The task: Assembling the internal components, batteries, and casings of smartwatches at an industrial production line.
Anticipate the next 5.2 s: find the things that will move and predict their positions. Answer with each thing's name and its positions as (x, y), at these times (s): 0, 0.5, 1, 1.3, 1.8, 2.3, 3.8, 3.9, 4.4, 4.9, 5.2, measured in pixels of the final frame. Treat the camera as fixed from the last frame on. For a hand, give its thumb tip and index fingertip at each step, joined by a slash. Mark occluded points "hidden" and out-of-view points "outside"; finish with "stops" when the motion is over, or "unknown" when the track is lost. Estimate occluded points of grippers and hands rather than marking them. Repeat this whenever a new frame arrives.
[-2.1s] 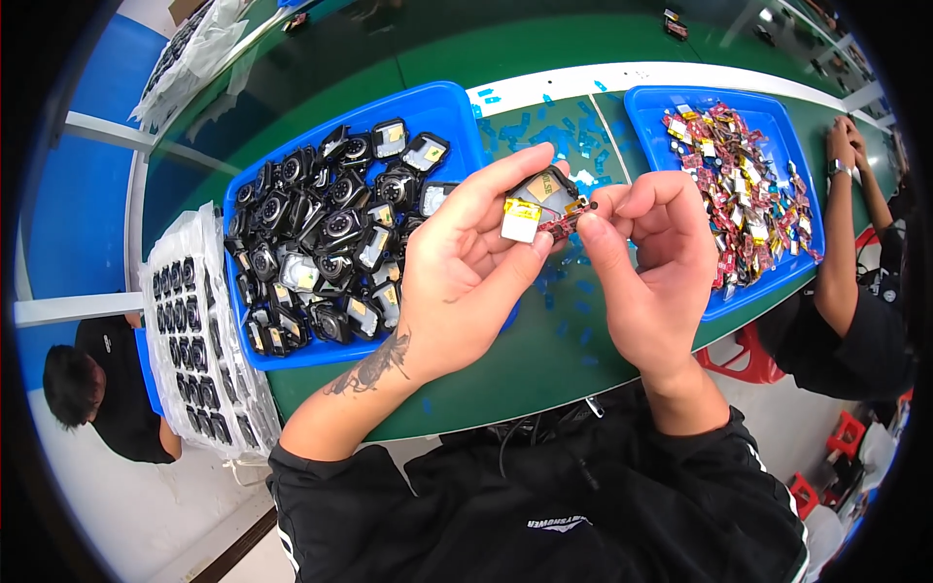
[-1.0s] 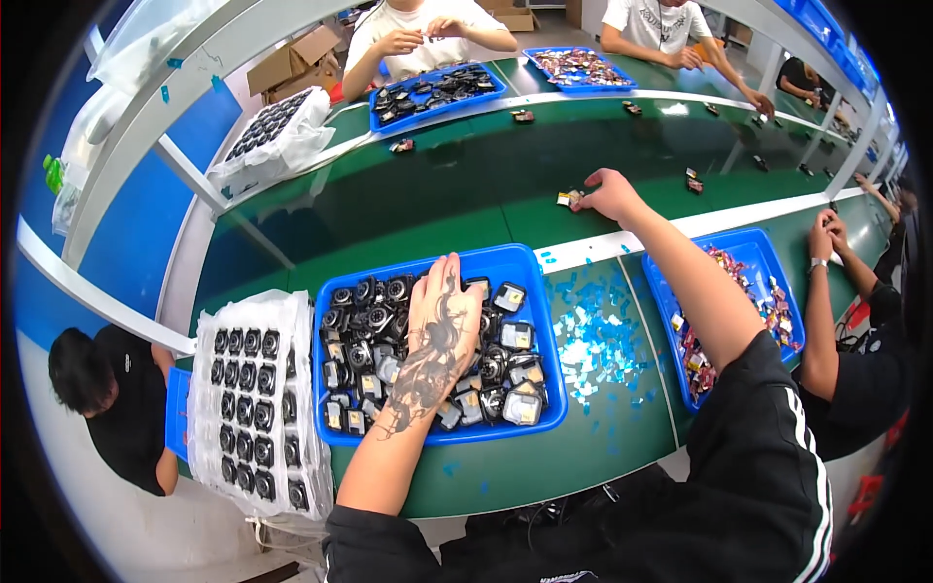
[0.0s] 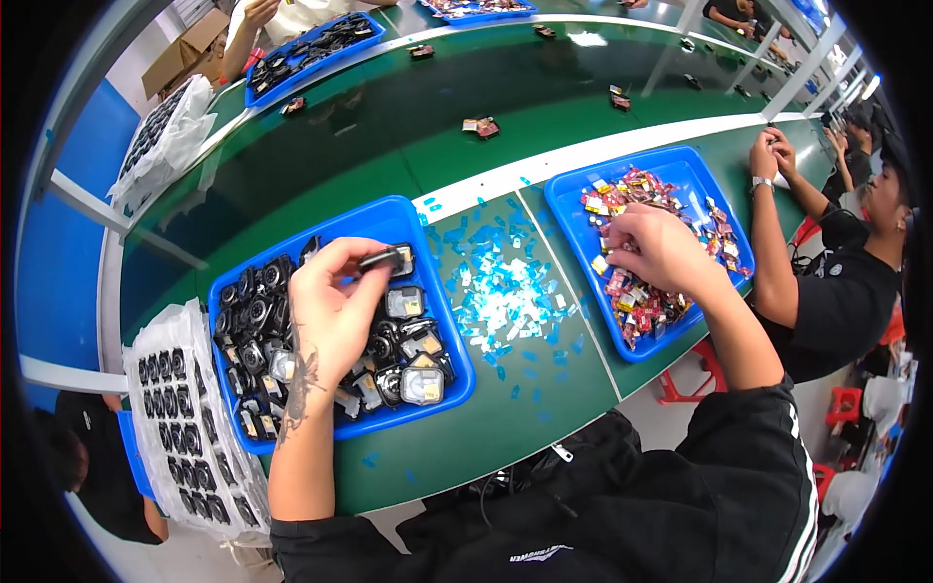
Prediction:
black smartwatch casing: (379, 259) (459, 284) (464, 320) (469, 328) (456, 322) (439, 323) (473, 294) (473, 295) (473, 305) (447, 288) (456, 297)
red circuit board with battery: (612, 248) (513, 348) (504, 342) (509, 341) (504, 340) (488, 321) (483, 325) (483, 327) (479, 343) (480, 320) (485, 324)
left hand: (383, 266)/(384, 246) (505, 332)/(511, 295) (515, 352)/(516, 335) (503, 344)/(507, 322) (505, 348)/(502, 329) (499, 326)/(499, 314) (479, 326)/(485, 267) (478, 326)/(484, 267) (484, 324)/(491, 271) (469, 321)/(490, 277) (483, 326)/(489, 296)
right hand: (620, 261)/(626, 243) (562, 310)/(569, 290) (536, 318)/(536, 319) (525, 308)/(524, 330) (527, 320)/(528, 328) (530, 298)/(524, 277) (500, 311)/(510, 311) (500, 310)/(510, 311) (500, 308)/(528, 303) (527, 306)/(522, 292) (523, 304)/(522, 305)

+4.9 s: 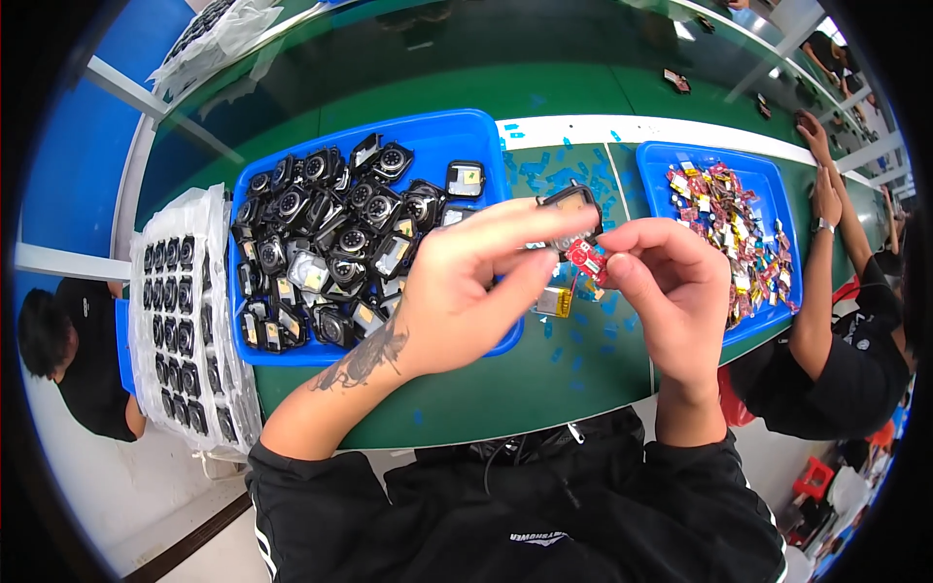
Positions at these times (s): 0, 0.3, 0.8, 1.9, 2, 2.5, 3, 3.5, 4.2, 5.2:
black smartwatch casing: (569, 208) (561, 227) (560, 236) (551, 74) (553, 63) (598, 63) stops
red circuit board with battery: (586, 261) (583, 268) (585, 258) (549, 86) (551, 71) (598, 68) stops
black smartwatch casing: (465, 179) (465, 179) (465, 179) (465, 179) (465, 179) (456, 201) (522, 219) (532, 225) (529, 251) (523, 250)
red circuit board with battery: hidden hidden hidden hidden hidden hidden (679, 205) (645, 264) (590, 263) (577, 251)
left hand: (539, 263)/(575, 220) (549, 274)/(565, 242) (558, 280)/(572, 246) (472, 189)/(467, 144) (472, 199)/(479, 161) (456, 204)/(451, 189) (510, 204)/(523, 182) (574, 276)/(583, 245) (573, 285)/(577, 262) (567, 276)/(569, 260)
right hand: (607, 263)/(604, 247) (602, 260)/(599, 261) (591, 258)/(603, 230) (574, 88)/(577, 53) (553, 80)/(568, 58) (657, 97)/(663, 98) (678, 209)/(688, 201) (664, 242)/(662, 247) (611, 252)/(614, 244) (620, 256)/(616, 233)

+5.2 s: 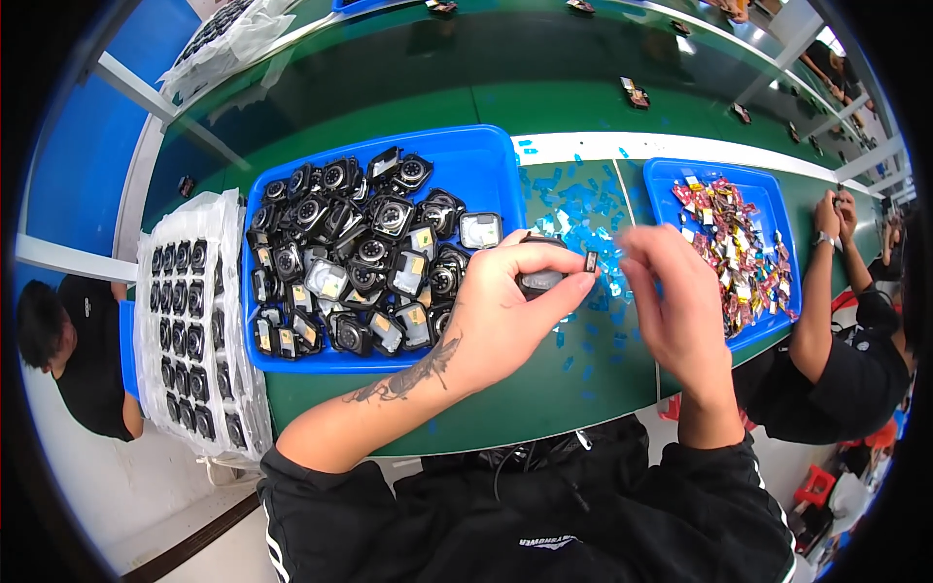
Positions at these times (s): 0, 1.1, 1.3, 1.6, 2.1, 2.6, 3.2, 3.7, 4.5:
black smartwatch casing: (541, 262) (581, 240) (580, 241) (582, 243) (589, 254) (592, 241) (585, 269) (593, 273) (571, 265)
red circuit board with battery: (590, 264) (577, 280) (580, 280) (580, 287) (581, 294) (612, 284) (620, 289) (600, 287) (581, 275)
left hand: (581, 287)/(583, 272) (565, 280)/(576, 205) (565, 283)/(578, 207) (568, 288)/(576, 216) (566, 288)/(581, 224) (564, 284)/(604, 257) (580, 314)/(594, 281) (579, 303)/(602, 246) (571, 290)/(580, 220)
right hand: (630, 268)/(627, 246) (586, 270)/(590, 251) (584, 268)/(587, 251) (587, 271)/(589, 259) (588, 268)/(617, 264) (616, 295)/(618, 269) (615, 298)/(625, 273) (608, 293)/(638, 255) (586, 284)/(606, 233)

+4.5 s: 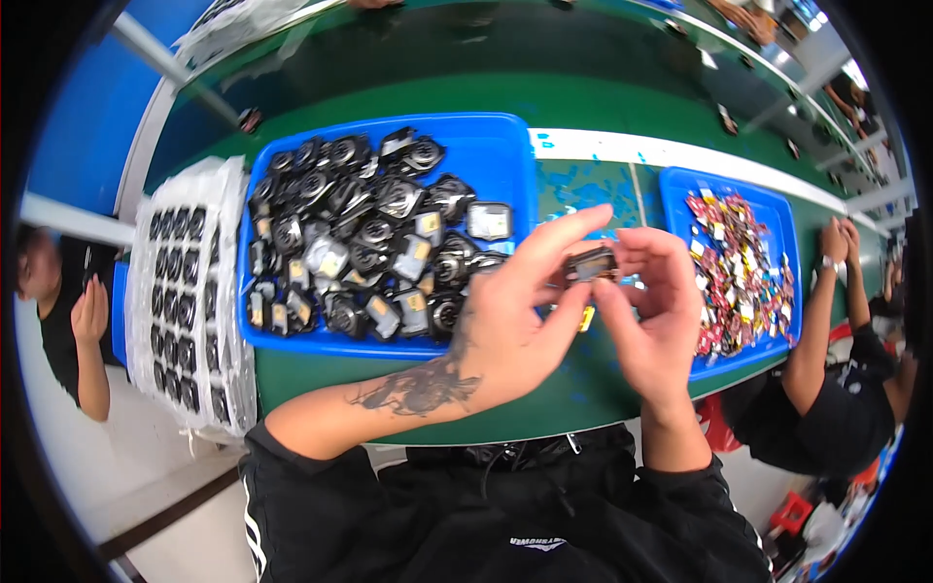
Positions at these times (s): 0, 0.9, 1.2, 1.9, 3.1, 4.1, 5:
black smartwatch casing: (590, 265) (644, 73) stops
red circuit board with battery: (601, 277) (633, 77) stops
black smartwatch casing: hidden hidden (414, 236) (503, 197) (579, 224) (575, 266) (566, 227)
red circuit board with battery: hidden hidden hidden (721, 240) (609, 343) (606, 298) (633, 306)
left hand: (583, 290)/(601, 220) (420, 267)/(422, 229) (393, 283)/(402, 244) (515, 184)/(521, 170) (589, 326)/(606, 262) (595, 308)/(598, 301) (561, 259)/(575, 191)
right hand: (598, 286)/(624, 236) (635, 72)/(646, 61) (726, 156)/(729, 156) (719, 239)/(727, 230) (677, 316)/(675, 306) (626, 307)/(627, 304) (647, 287)/(656, 271)

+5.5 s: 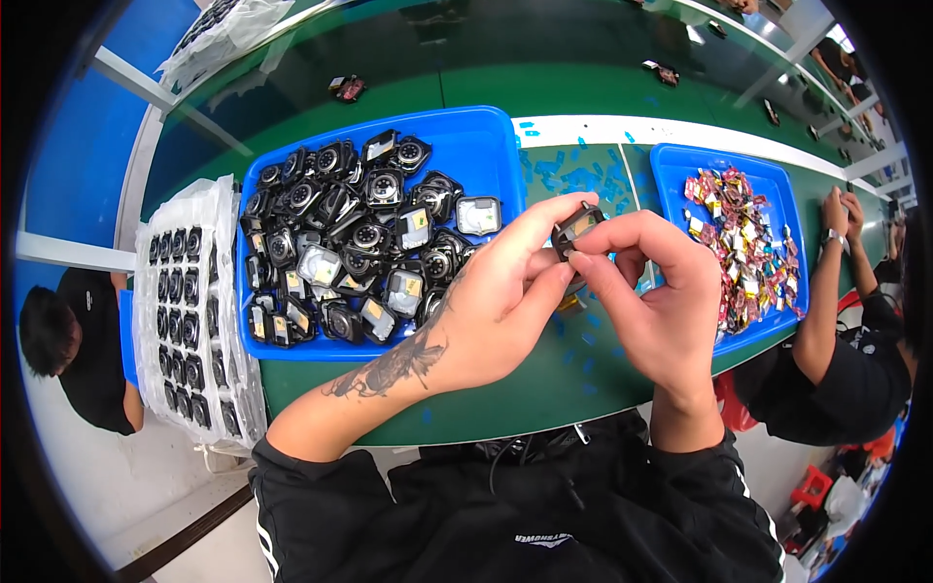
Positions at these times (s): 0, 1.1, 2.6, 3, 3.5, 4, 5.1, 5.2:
black smartwatch casing: (577, 230) (595, 255) (581, 257) (583, 251) (575, 260) (572, 46) (637, 63) (637, 63)
red circuit board with battery: (574, 284) (578, 300) (597, 275) (594, 273) (590, 271) (572, 57) (637, 69) (637, 69)
black smartwatch casing: (414, 227) (414, 227) (414, 227) (414, 227) (414, 227) hidden (535, 202) (531, 201)
left hand: (564, 274)/(575, 205) (557, 283)/(595, 222) (580, 293)/(586, 200) (574, 293)/(578, 187) (569, 284)/(572, 205) (432, 223)/(417, 188) (523, 202)/(525, 170) (526, 206)/(528, 166)
right hand: (586, 258)/(589, 245) (586, 261)/(641, 236) (605, 276)/(636, 241) (602, 277)/(640, 256) (586, 276)/(613, 223) (584, 76)/(598, 46) (687, 218)/(697, 206) (688, 214)/(698, 204)

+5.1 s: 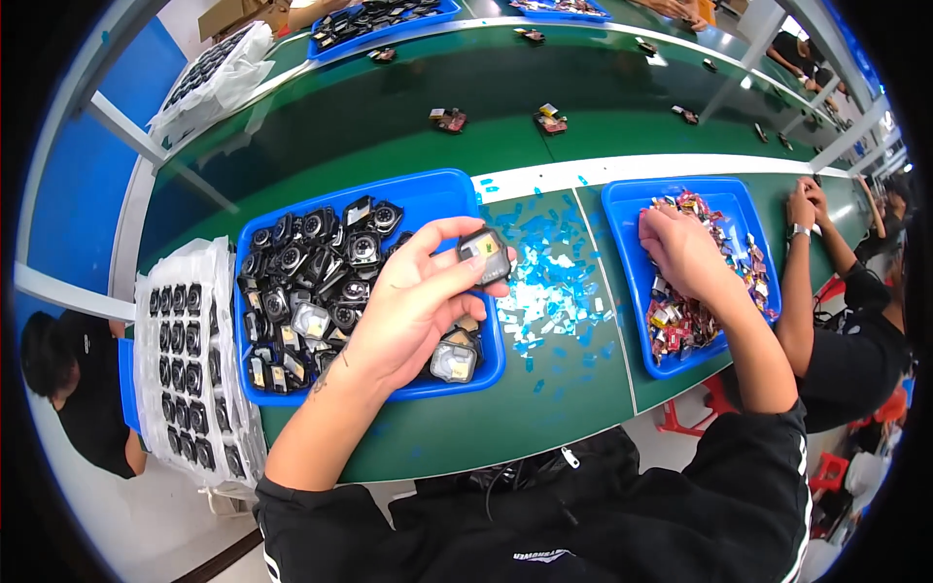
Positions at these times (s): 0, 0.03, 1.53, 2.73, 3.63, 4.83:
black smartwatch casing: (484, 255) (481, 254) (530, 298) (529, 272) (530, 286) (537, 293)
red circuit board with battery: (652, 219) (649, 218) (566, 338) (537, 319) (532, 330) (559, 309)
left hand: (475, 256)/(478, 226) (479, 259)/(480, 222) (550, 326)/(564, 324) (516, 310)/(529, 253) (524, 317)/(533, 265) (534, 326)/(547, 299)
right hand: (641, 244)/(649, 231) (641, 241)/(649, 229) (570, 313)/(559, 293) (538, 299)/(539, 285) (534, 294)/(557, 289) (556, 320)/(577, 267)

